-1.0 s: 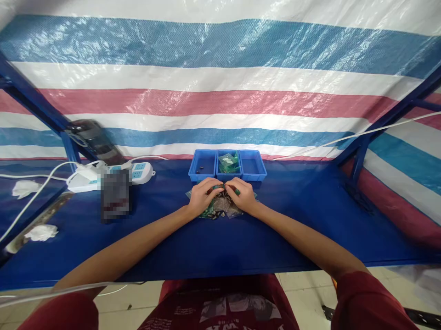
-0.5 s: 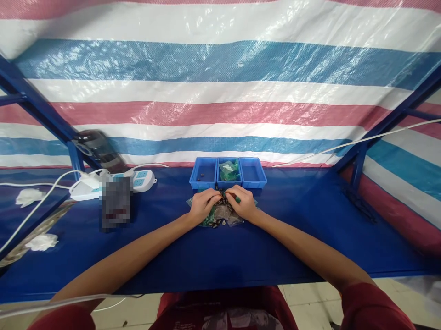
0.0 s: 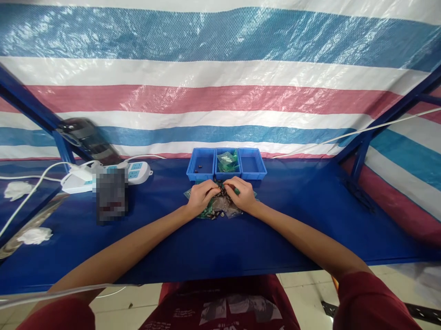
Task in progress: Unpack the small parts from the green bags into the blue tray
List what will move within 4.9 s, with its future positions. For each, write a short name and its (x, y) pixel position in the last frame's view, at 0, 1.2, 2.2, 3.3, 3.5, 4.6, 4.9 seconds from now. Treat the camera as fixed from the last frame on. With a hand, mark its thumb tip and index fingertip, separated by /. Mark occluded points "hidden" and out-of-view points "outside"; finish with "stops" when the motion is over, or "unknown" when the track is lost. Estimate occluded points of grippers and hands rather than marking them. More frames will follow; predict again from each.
left hand: (220, 189)/(218, 192) (218, 187)/(220, 187) (219, 188)/(217, 183) stops

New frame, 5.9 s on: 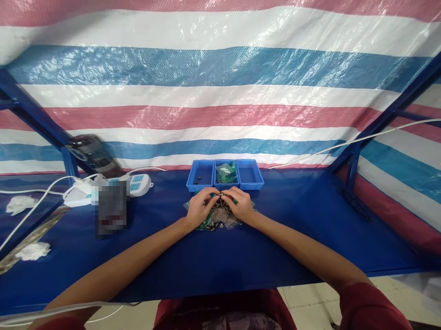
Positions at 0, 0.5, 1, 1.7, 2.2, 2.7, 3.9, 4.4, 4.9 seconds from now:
small green plastic bag: hidden hidden hidden hidden hidden hidden (201, 199) (205, 197) (214, 193)
small dark part: (220, 193) (222, 194) (221, 195) (219, 193) (205, 173) hidden hidden hidden hidden
left hand: (218, 197)/(218, 194) (218, 199)/(221, 195) (217, 198)/(220, 195) (216, 195)/(217, 191) (205, 176)/(206, 174) (202, 179)/(204, 180) (193, 206)/(200, 197) (195, 200)/(195, 204) (207, 188)/(209, 190)

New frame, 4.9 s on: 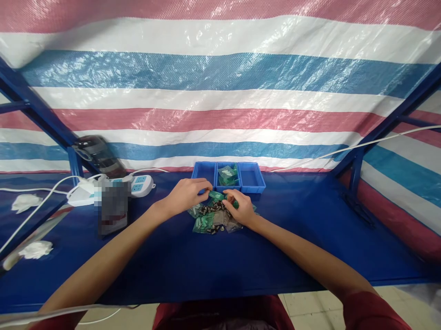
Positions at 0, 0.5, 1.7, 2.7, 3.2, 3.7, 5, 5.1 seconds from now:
left hand: (209, 191)/(211, 192) (207, 185)/(211, 179) (222, 198)/(222, 193) (219, 198)/(216, 204) (221, 200)/(222, 199) (220, 199)/(219, 200) (219, 200)/(221, 202) (220, 201)/(220, 206)
right hand: (224, 201)/(222, 195) (226, 200)/(231, 206) (230, 196)/(223, 194) (228, 197)/(235, 204) (229, 198)/(232, 204) (229, 197)/(234, 204) (228, 199)/(230, 205) (228, 200)/(229, 206)

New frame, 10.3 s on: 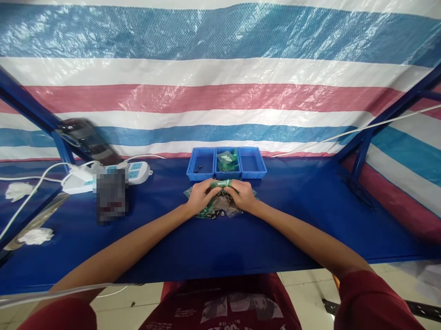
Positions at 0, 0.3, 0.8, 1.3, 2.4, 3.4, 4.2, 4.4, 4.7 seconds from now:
small green plastic bag: (221, 183) (221, 183) (221, 183) (221, 184) (231, 154) (224, 159) stops
left hand: (220, 188)/(220, 188) (219, 187)/(215, 194) (219, 188)/(218, 188) (217, 186)/(213, 193) (213, 184)/(211, 172) (214, 184)/(214, 175) stops
right hand: (225, 189)/(225, 191) (226, 188)/(231, 194) (226, 188)/(232, 194) (225, 188)/(230, 194) (239, 161)/(241, 172) (230, 158)/(229, 154) (227, 161)/(222, 163) (229, 186)/(228, 187) (225, 194)/(226, 193)

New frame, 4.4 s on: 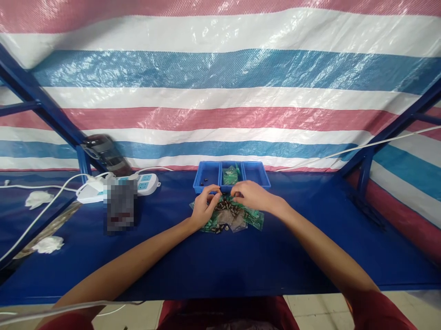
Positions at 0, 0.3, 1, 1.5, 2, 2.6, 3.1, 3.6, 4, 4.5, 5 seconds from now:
left hand: (218, 196)/(220, 188) (219, 196)/(219, 188) (221, 196)/(221, 190) (228, 200)/(228, 198) stops
right hand: (235, 199)/(233, 200) (231, 207)/(231, 206) (233, 193)/(232, 196) (234, 195)/(232, 199) (234, 197)/(231, 199) (234, 199)/(231, 197) stops

